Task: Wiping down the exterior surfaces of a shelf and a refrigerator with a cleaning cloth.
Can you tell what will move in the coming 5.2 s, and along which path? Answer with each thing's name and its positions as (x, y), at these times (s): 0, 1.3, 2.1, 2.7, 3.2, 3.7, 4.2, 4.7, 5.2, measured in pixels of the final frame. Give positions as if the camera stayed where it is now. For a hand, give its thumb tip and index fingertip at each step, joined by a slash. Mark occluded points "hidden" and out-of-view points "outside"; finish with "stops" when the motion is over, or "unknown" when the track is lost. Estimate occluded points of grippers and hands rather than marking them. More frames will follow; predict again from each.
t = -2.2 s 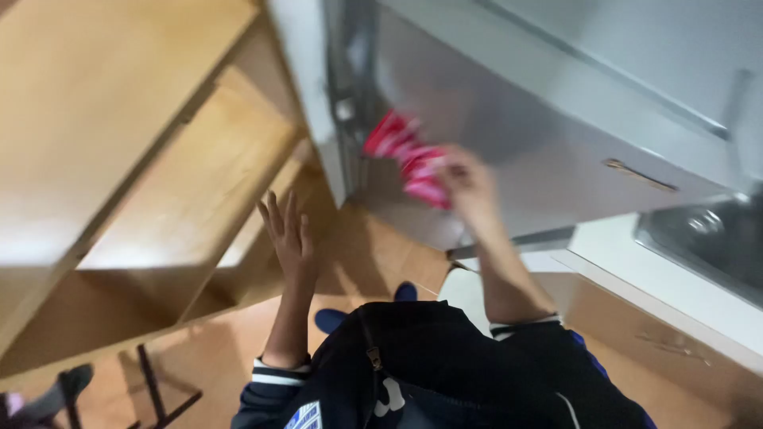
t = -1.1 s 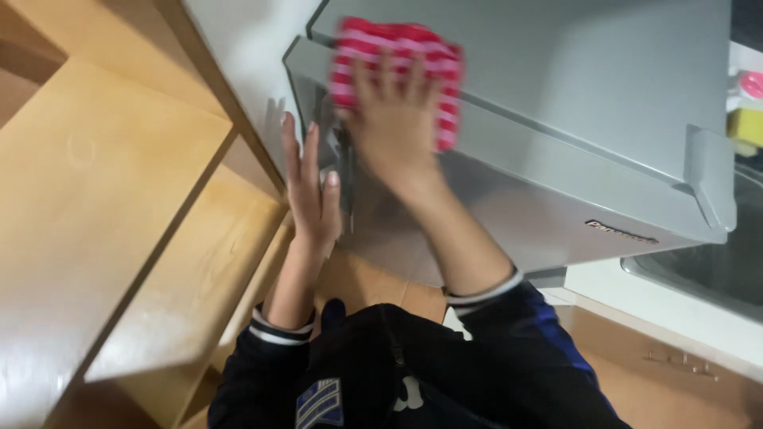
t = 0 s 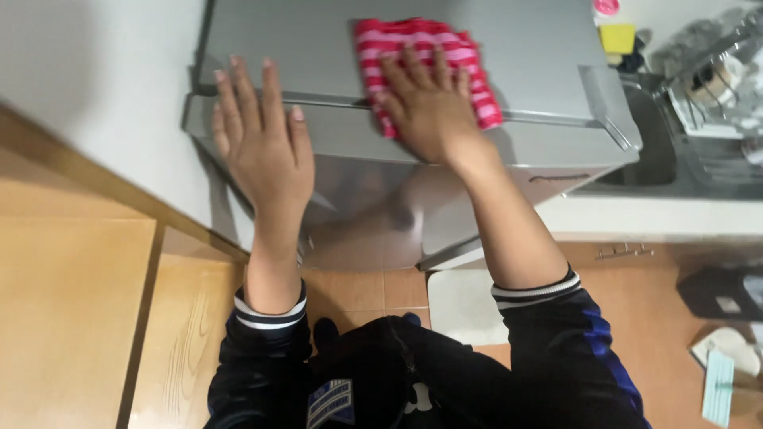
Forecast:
pink and red striped cleaning cloth: (426, 74) outside (600, 90) (602, 115) (396, 126) (494, 113) (263, 91) (584, 115) (578, 107)
left hand: (294, 105)/(266, 63) (280, 142)/(281, 106) (278, 131)/(274, 94) (277, 132)/(272, 98) (277, 144)/(266, 97) (269, 169)/(259, 116) (269, 172)/(249, 120) (296, 116)/(290, 77) (294, 116)/(286, 85)
right hand: (378, 91)/(384, 56) (338, 19)/(330, 9) (586, 105)/(570, 99) (578, 136)/(575, 104) (363, 186)/(367, 129) (448, 128)/(459, 99) (254, 160)/(227, 121) (542, 117)/(556, 91) (534, 120)/(552, 94)

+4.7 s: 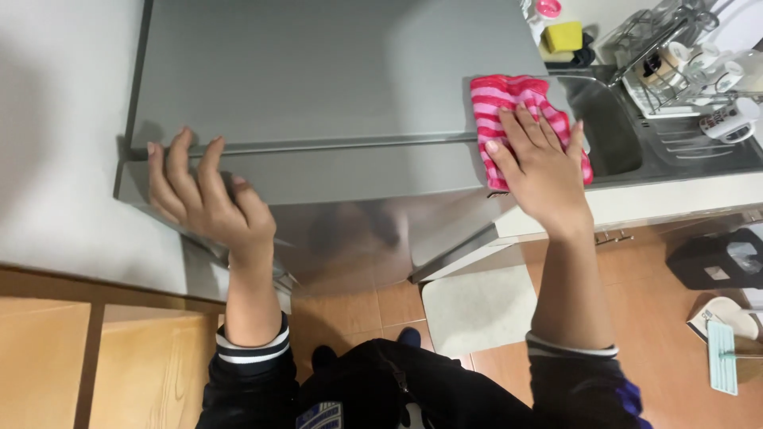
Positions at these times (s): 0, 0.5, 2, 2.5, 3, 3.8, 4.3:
pink and red striped cleaning cloth: (527, 131) (521, 123) (495, 145) (219, 203) (506, 187) (424, 216) (353, 225)
left hand: (234, 178)/(221, 141) (230, 180)/(217, 149) (234, 194)/(230, 146) (169, 277)/(157, 207) (292, 198)/(277, 152) (291, 193)/(280, 152) (304, 196)/(270, 155)
right hand: (486, 139)/(498, 109) (479, 142)/(496, 112) (500, 180)/(485, 146) (228, 248)/(200, 238) (454, 201)/(514, 190) (398, 240)/(407, 213) (340, 243)/(326, 229)

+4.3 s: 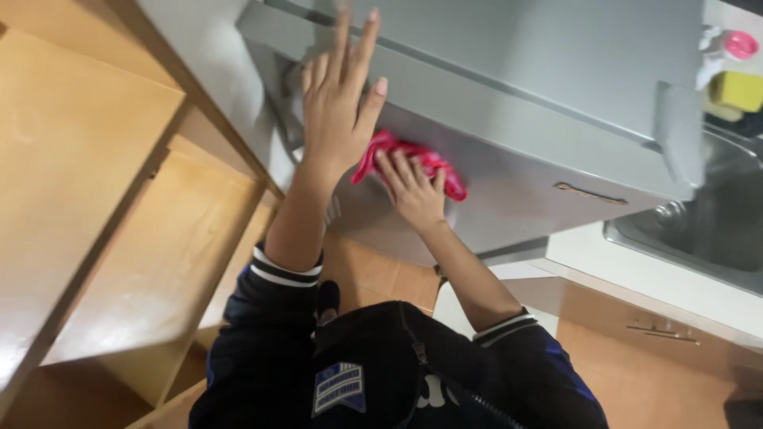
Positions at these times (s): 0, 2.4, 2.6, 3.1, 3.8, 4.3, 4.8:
pink and red striped cleaning cloth: (409, 161) (583, 203) (554, 185) (549, 217) (581, 208) (560, 214) (489, 190)
left hand: (382, 76)/(372, 17) (376, 81)/(385, 55) (374, 84)/(383, 57) (378, 76)/(388, 52) (385, 83)/(393, 54) stops
right hand: (389, 173)/(382, 151) (546, 190)/(572, 197) (536, 181)/(592, 184) (542, 204)/(540, 203) (557, 202)/(617, 206) (535, 211)/(540, 216) (445, 194)/(490, 175)

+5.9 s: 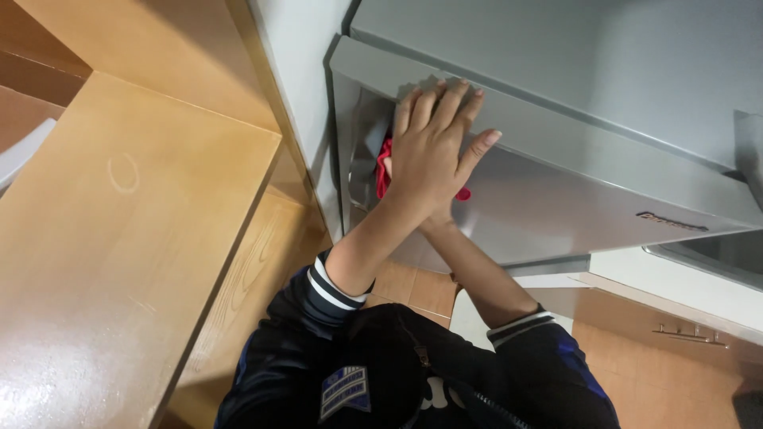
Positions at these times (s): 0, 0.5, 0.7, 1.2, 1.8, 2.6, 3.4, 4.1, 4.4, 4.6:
pink and red striped cleaning cloth: (387, 167) (342, 157) (342, 116) (403, 176) (488, 219) (471, 189) (458, 206) (647, 242) (598, 250) (615, 248)
left hand: (498, 136)/(480, 93) (496, 141)/(473, 102) (490, 142)/(468, 107) (483, 135)/(465, 108) (487, 130)/(478, 117) (482, 133)/(473, 114) (500, 139)/(491, 110) (538, 162)/(540, 129) (589, 178)/(578, 142) (607, 180)/(588, 142)
right hand: (393, 147)/(394, 131) (348, 172)/(336, 152) (343, 141)/(323, 118) (415, 183)/(418, 170) (466, 226)/(479, 211) (435, 201)/(447, 181) (425, 217)/(427, 200) (618, 237)/(630, 236) (593, 249)/(593, 249) (621, 248)/(585, 244)

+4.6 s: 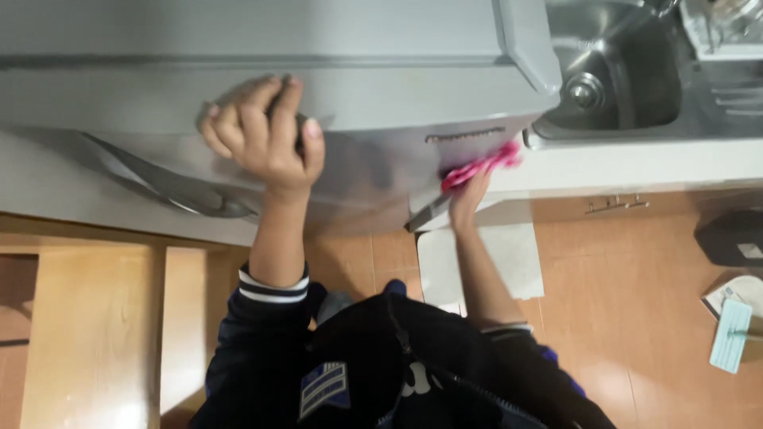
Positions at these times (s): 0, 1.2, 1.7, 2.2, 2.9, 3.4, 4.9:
pink and red striped cleaning cloth: (482, 167) (482, 164) (514, 155) (419, 86) (375, 85) (239, 74) (276, 78)
left hand: (306, 127)/(297, 85) (296, 133)/(286, 93) (291, 131)/(282, 94) (232, 156)/(247, 116) (70, 140)/(89, 98) (79, 146)/(85, 97) (311, 110)/(297, 52)
right hand: (486, 165)/(454, 173) (481, 161)/(471, 168) (518, 161)/(498, 172) (369, 96)/(392, 42) (319, 89)/(353, 46) (177, 70)/(229, 10) (365, 41)/(414, 0)

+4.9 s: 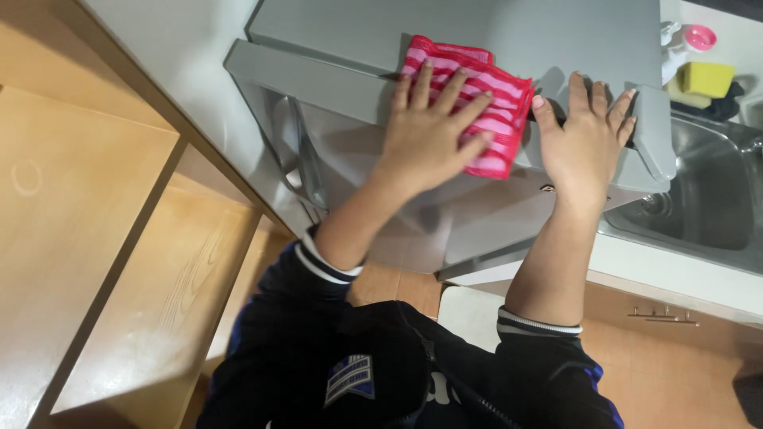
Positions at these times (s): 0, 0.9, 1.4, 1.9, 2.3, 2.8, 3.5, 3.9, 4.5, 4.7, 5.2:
pink and red striped cleaning cloth: (465, 105) (412, 93) (363, 65) (285, 40) (446, 112) (284, 42) (365, 61) (413, 37) (524, 86) (553, 82) (585, 101)
left hand: (488, 135)/(485, 91) (419, 115)/(431, 86) (420, 84)/(391, 38) (317, 47)/(312, 27) (479, 133)/(476, 93) (327, 46)/(314, 15) (392, 82)/(389, 61) (458, 67)/(450, 29) (564, 106)/(554, 74) (594, 104)/(584, 72) (622, 130)/(612, 90)
right hand: (539, 96)/(578, 75) (542, 98)/(582, 72) (538, 99)/(576, 76) (537, 97)/(570, 75) (541, 95)/(573, 75) (542, 94)/(574, 72) (559, 95)/(592, 72) (652, 149)/(670, 120) (641, 171)/(667, 141) stops

